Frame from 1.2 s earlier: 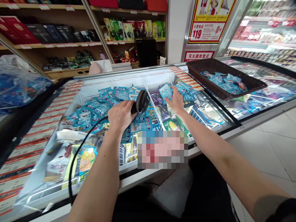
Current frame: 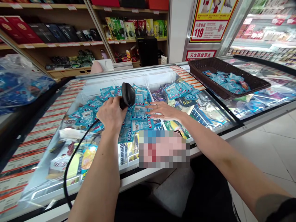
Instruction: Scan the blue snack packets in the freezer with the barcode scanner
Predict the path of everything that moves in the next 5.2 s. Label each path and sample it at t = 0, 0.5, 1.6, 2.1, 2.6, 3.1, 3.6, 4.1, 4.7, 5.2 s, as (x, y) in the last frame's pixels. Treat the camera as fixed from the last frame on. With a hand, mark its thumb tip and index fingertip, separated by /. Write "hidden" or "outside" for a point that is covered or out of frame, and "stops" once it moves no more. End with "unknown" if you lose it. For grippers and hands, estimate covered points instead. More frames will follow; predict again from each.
black corded barcode scanner: (127, 96) (127, 97) (135, 98) (139, 102) (143, 105) (144, 105) (144, 106) (144, 106) (138, 100) (129, 97)
blue snack packet: (141, 112) (147, 109) (157, 99) (158, 96) (160, 94) (160, 93) (160, 93) (160, 93) (169, 93) (169, 91)
left hand: (126, 106)/(121, 99) (126, 106)/(122, 99) (132, 107)/(129, 100) (135, 111)/(134, 103) (137, 113)/(137, 106) (138, 113)/(137, 107) (138, 113)/(137, 107) (138, 113)/(137, 106) (135, 109)/(132, 103) (128, 106)/(124, 99)
right hand: (152, 118)/(147, 115) (150, 115)/(154, 100) (160, 99)/(164, 94) (163, 97)/(166, 91) (165, 96)/(168, 91) (164, 96)/(167, 92) (164, 97)/(168, 93) (164, 96)/(167, 92) (174, 92)/(174, 90) (165, 98)/(165, 98)

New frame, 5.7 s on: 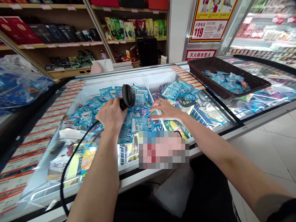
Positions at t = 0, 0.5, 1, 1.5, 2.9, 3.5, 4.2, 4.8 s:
black corded barcode scanner: (127, 98) (127, 98) (133, 97) (140, 101) (144, 106) (138, 100) (131, 97) (132, 98)
blue snack packet: (141, 124) (142, 122) (155, 102) (158, 94) (159, 93) (168, 92) (170, 91) (167, 94)
left hand: (127, 106)/(122, 100) (127, 107)/(122, 101) (130, 107)/(126, 100) (134, 109)/(133, 103) (138, 113)/(138, 107) (134, 108)/(132, 103) (129, 106)/(126, 101) (129, 107)/(126, 101)
right hand: (152, 120)/(149, 113) (153, 123)/(151, 115) (160, 99)/(163, 98) (163, 94)/(168, 93) (166, 93)/(169, 92) (172, 89)/(174, 89) (164, 98)/(164, 96) (152, 114)/(147, 108)

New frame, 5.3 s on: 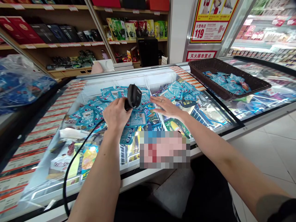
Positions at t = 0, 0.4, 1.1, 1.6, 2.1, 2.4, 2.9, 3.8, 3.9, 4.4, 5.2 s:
black corded barcode scanner: (133, 97) (132, 97) (134, 99) (142, 103) (144, 104) (144, 104) (145, 105) (137, 99) (134, 97) (128, 97) (124, 96)
blue snack packet: (148, 105) (154, 103) (158, 103) (164, 93) (163, 92) (162, 91) (162, 92) (169, 92) (169, 93) (170, 91) (171, 92)
left hand: (130, 107)/(128, 101) (131, 107)/(127, 101) (131, 108)/(128, 101) (137, 110)/(136, 105) (139, 111)/(138, 105) (139, 112)/(139, 105) (139, 112)/(139, 105) (133, 108)/(131, 102) (131, 107)/(128, 101) (128, 106)/(123, 101) (125, 106)/(119, 100)
right hand: (154, 111)/(149, 101) (157, 103)/(159, 101) (158, 108)/(160, 96) (166, 93)/(170, 90) (165, 93)/(167, 90) (165, 93)/(167, 91) (166, 93)/(167, 91) (172, 92)/(173, 87) (172, 93)/(173, 88) (165, 100)/(164, 99) (149, 108)/(150, 108)

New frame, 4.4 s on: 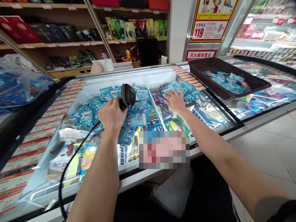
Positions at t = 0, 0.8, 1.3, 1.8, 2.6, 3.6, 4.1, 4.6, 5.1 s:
black corded barcode scanner: (127, 97) (123, 96) (125, 96) (127, 97) (144, 106) (145, 106) (145, 105) (145, 105) (135, 100)
blue snack packet: hidden (146, 105) (156, 103) (157, 103) (162, 92) (161, 92) (161, 92) (161, 92) (165, 94)
left hand: (127, 106)/(122, 101) (124, 106)/(118, 100) (125, 106)/(120, 100) (127, 106)/(122, 101) (138, 113)/(138, 106) (140, 113)/(139, 106) (140, 113)/(139, 106) (139, 113)/(139, 106) (133, 108)/(129, 102)
right hand: (164, 100)/(164, 99) (148, 108)/(149, 108) (154, 109)/(158, 101) (155, 111)/(162, 100) (167, 95)/(167, 90) (166, 95)/(167, 90) (166, 94)/(167, 91) (167, 94)/(168, 90) (163, 99)/(162, 96)

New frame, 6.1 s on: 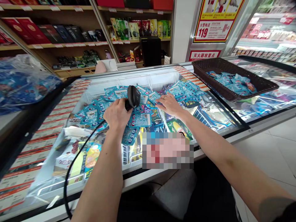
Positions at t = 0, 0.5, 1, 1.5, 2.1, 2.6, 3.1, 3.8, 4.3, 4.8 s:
black corded barcode scanner: (132, 98) (133, 98) (135, 97) (146, 104) (147, 104) (148, 104) (148, 105) (146, 102) (134, 103) (135, 104)
blue snack packet: (154, 97) (157, 99) (166, 94) (167, 91) (167, 91) (167, 91) (167, 91) (169, 95) (172, 93) (173, 94)
left hand: (132, 107)/(127, 101) (132, 107)/(128, 101) (133, 107)/(129, 101) (142, 111)/(141, 105) (143, 112)/(142, 105) (144, 113)/(142, 106) (144, 113)/(143, 105) (141, 110)/(140, 104) (131, 112)/(129, 105) (133, 113)/(130, 106)
right hand: (156, 106)/(155, 102) (158, 104)/(163, 95) (170, 94)/(171, 90) (172, 92)/(174, 90) (171, 93)/(173, 90) (171, 94)/(173, 91) (171, 93)/(173, 90) (167, 101)/(167, 96) (167, 98)/(168, 94) (155, 114)/(150, 109)

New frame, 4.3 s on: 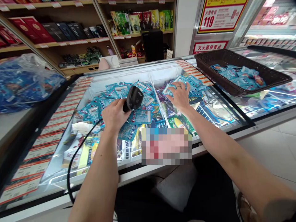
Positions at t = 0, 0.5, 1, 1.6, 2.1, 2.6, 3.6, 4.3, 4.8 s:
black corded barcode scanner: (133, 99) (134, 101) (135, 101) (135, 101) (138, 102) (139, 103) (143, 105) stops
blue snack packet: (148, 100) (148, 101) (154, 101) (158, 97) (162, 89) (161, 89) (161, 90) (161, 90) (166, 93)
left hand: (130, 109)/(128, 102) (132, 110)/(129, 103) (131, 109)/(129, 103) (132, 110)/(129, 103) (134, 110)/(132, 104) (134, 111)/(133, 104) stops
right hand: (167, 95)/(168, 90) (155, 111)/(149, 105) (159, 101)/(156, 97) (157, 102)/(161, 88) (163, 90)/(168, 89) (163, 91)/(167, 89) (164, 92)/(167, 90) (163, 91)/(167, 90) (167, 90)/(172, 83)

